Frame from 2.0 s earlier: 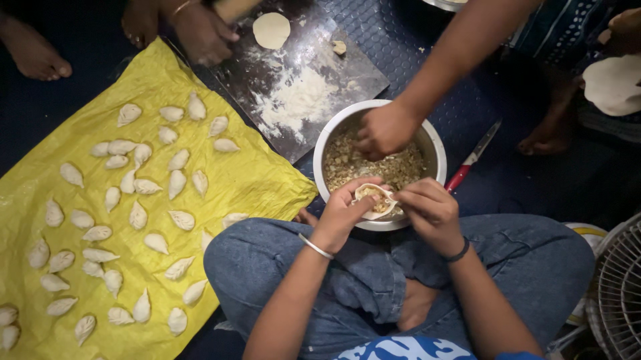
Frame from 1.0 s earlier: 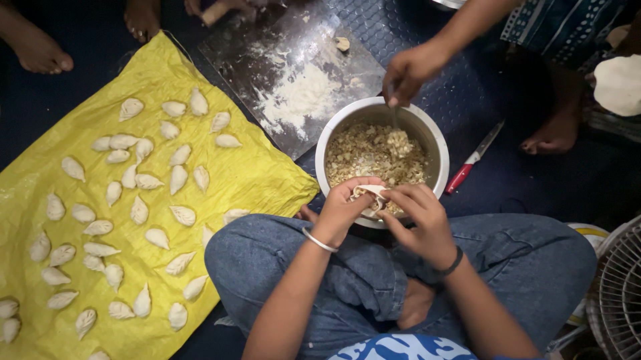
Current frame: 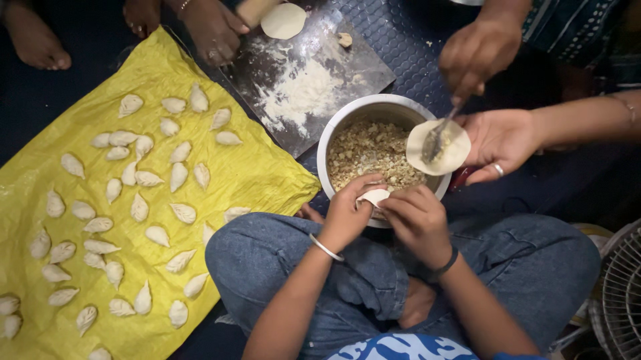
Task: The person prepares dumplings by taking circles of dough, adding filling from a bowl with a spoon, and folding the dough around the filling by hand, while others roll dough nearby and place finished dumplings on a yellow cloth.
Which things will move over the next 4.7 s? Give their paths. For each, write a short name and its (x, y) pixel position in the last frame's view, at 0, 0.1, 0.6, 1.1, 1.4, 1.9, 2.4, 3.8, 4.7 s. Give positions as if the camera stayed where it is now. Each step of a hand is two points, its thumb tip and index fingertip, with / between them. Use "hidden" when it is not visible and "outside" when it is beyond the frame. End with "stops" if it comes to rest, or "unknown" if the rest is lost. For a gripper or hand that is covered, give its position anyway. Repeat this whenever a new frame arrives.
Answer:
pleated dumpling: (375, 198) (373, 197) (379, 198) (377, 198) (382, 195) (367, 225) (365, 218) (360, 199) (350, 193)
left hand: (374, 198)/(380, 176) (373, 196)/(379, 173) (370, 207)/(373, 166) (370, 205)/(369, 169) (363, 192)/(374, 175) (354, 177)/(399, 173) (335, 180)/(376, 167) (322, 182)/(365, 158) (296, 179)/(317, 174)
right hand: (386, 211)/(383, 201) (385, 215)/(381, 201) (386, 214)/(381, 202) (385, 222)/(376, 206) (386, 219)/(379, 203) (372, 232)/(377, 221) (364, 246)/(358, 231) (337, 262)/(339, 207) (356, 192)/(356, 177)

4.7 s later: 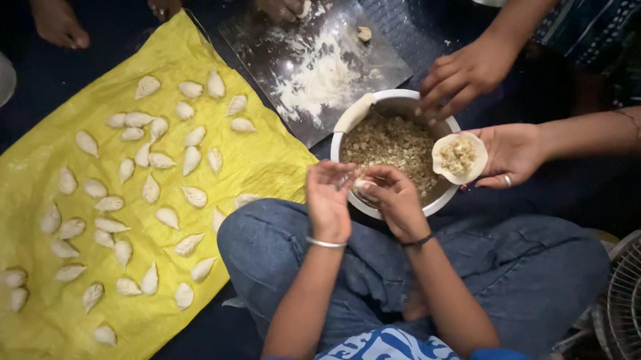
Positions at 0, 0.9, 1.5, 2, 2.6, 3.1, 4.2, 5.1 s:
pleated dumpling: (363, 188) (240, 150) (246, 187) stops
dumpling dough wrapper: (355, 112) (355, 112) (342, 103) (401, 187) (310, 157) (306, 157) (321, 149) (375, 156)
metal spoon: (453, 102) (453, 102) (453, 102) (453, 102) (357, 136) (388, 110) (397, 139) (403, 182)
left hand: (309, 170)/(330, 167) (258, 149)/(250, 134) (329, 92)/(328, 90) (377, 176)/(376, 164) (291, 151)/(305, 139) (299, 153)/(299, 144) (302, 147)/(312, 131) (353, 144)/(371, 133)
right hand: (368, 187)/(369, 172) (410, 165)/(410, 152) (408, 168)/(408, 160) (396, 192)/(387, 180) (369, 148)/(363, 139) (390, 118)/(394, 113) (410, 133)/(397, 136) (389, 210)/(382, 192)

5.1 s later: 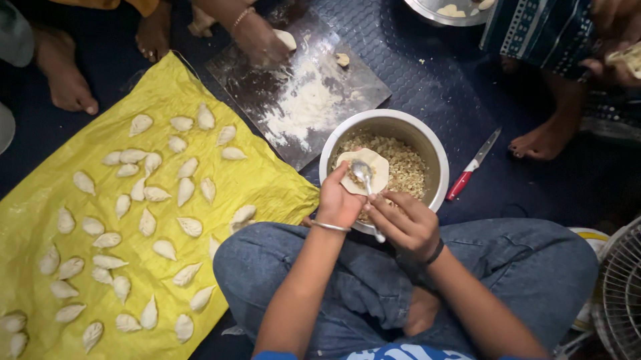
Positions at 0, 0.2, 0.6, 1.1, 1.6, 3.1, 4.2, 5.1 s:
dumpling dough wrapper: (363, 172) (361, 174) (363, 174) (368, 174) (357, 176) (383, 199) (386, 200) (389, 201)
metal spoon: (370, 195) (383, 184) (412, 180) (418, 179) (411, 169) stops
left hand: (344, 162)/(360, 150) (343, 163)/(358, 151) (359, 167)/(363, 151) (369, 170)/(368, 153) (336, 160)/(357, 151) (387, 201)/(393, 188) (392, 196)/(397, 188) (385, 204)/(393, 188)
right hand: (380, 223)/(370, 205) (392, 208)/(389, 199) (432, 185)/(425, 176) (440, 183)/(428, 177) (418, 199)/(436, 166) (407, 196)/(409, 190) (411, 201)/(415, 193) (405, 206)/(407, 192)

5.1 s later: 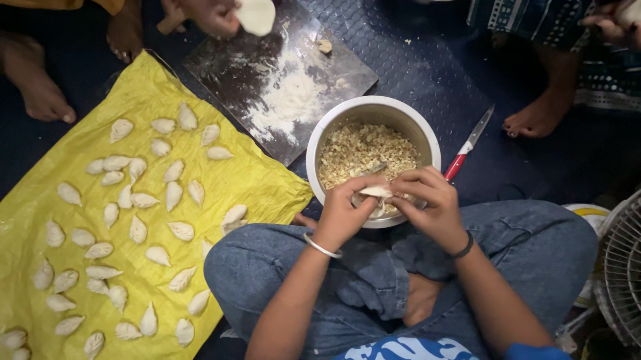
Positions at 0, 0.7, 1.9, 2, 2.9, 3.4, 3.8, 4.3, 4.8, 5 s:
dumpling dough wrapper: (376, 195) (381, 189) (377, 189) (381, 189) (382, 188) (383, 195) (382, 205) (368, 243) (358, 227) (355, 231)
left hand: (373, 198)/(381, 181) (369, 187)/(382, 173) (372, 194)/(383, 175) (371, 196)/(383, 177) (372, 192)/(366, 158) (354, 181)/(365, 168) (351, 175)/(381, 168) (355, 181)/(395, 170) (323, 184)/(352, 178) (330, 182)/(361, 176)
right hand: (392, 199)/(393, 185) (397, 194)/(396, 185) (385, 211)/(379, 192) (389, 208)/(379, 190) (382, 213)/(377, 194) (382, 212)/(379, 197) (389, 216)/(387, 206) (371, 249)/(372, 234) (360, 249)/(356, 236) (364, 247)/(362, 235)

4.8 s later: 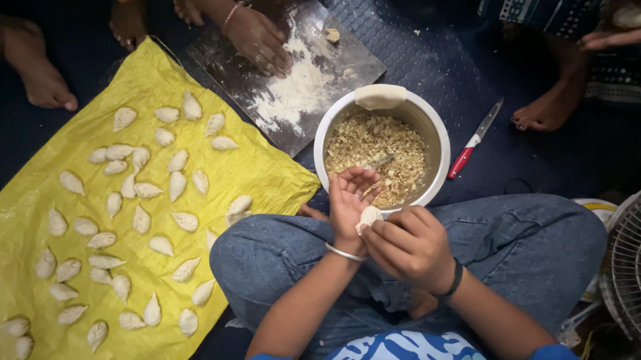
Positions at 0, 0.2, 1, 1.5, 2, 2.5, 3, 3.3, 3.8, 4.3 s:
dumpling dough wrapper: (369, 219) (366, 223) (366, 213) (341, 198) (254, 179) (232, 180) stops
dumpling dough wrapper: (381, 97) (381, 97) (381, 97) (381, 97) (381, 97) (381, 97) (391, 87) (405, 213) (381, 181) (313, 155)
left hand: (330, 178)/(359, 172) (338, 175)/(368, 170) (344, 184)/(372, 177) (309, 170)/(342, 174) (228, 189)/(245, 168) (313, 98)/(301, 90) (381, 82)/(383, 51) (403, 198)/(431, 166) (350, 160)/(375, 160) (299, 146)/(307, 136)
right hand: (368, 243)/(364, 230) (372, 241)/(371, 228) (353, 256)/(352, 210) (379, 253)/(384, 188) (468, 184)/(451, 169) (461, 188)/(452, 179) (448, 190)/(449, 177) (408, 222)/(414, 181) (374, 219)/(375, 194) (370, 177)/(358, 175)

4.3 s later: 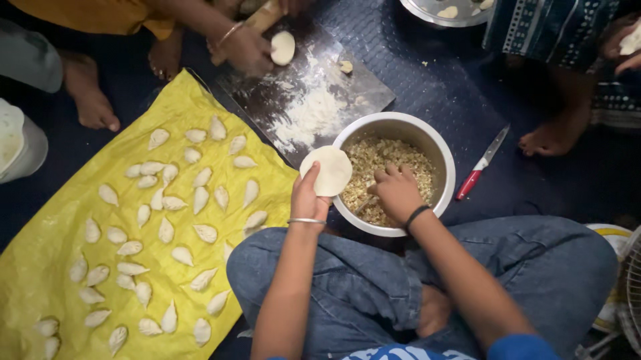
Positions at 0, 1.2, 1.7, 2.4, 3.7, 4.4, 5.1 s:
dumpling dough wrapper: (327, 171) (330, 173) (331, 169) (368, 174) (339, 167) (345, 168) (356, 180)
metal spoon: hidden (385, 177) (386, 173) (396, 183) (406, 177) (396, 175) (387, 190)
plump pleated dumpling: (631, 42) (631, 42) (631, 42) (631, 42) (631, 42) (631, 42) (463, 103)
left hand: (314, 163)/(322, 155) (314, 164)/(324, 157) (316, 159)/(326, 153) (349, 164)/(367, 157) (320, 160)/(332, 150) (324, 161)/(340, 154) (337, 169)/(354, 162)
right hand: (381, 195)/(369, 193) (388, 171)/(392, 174) (383, 171)/(387, 173) (402, 190)/(401, 183) (413, 170)/(412, 173) (402, 198)/(409, 198) (438, 154)/(426, 121)

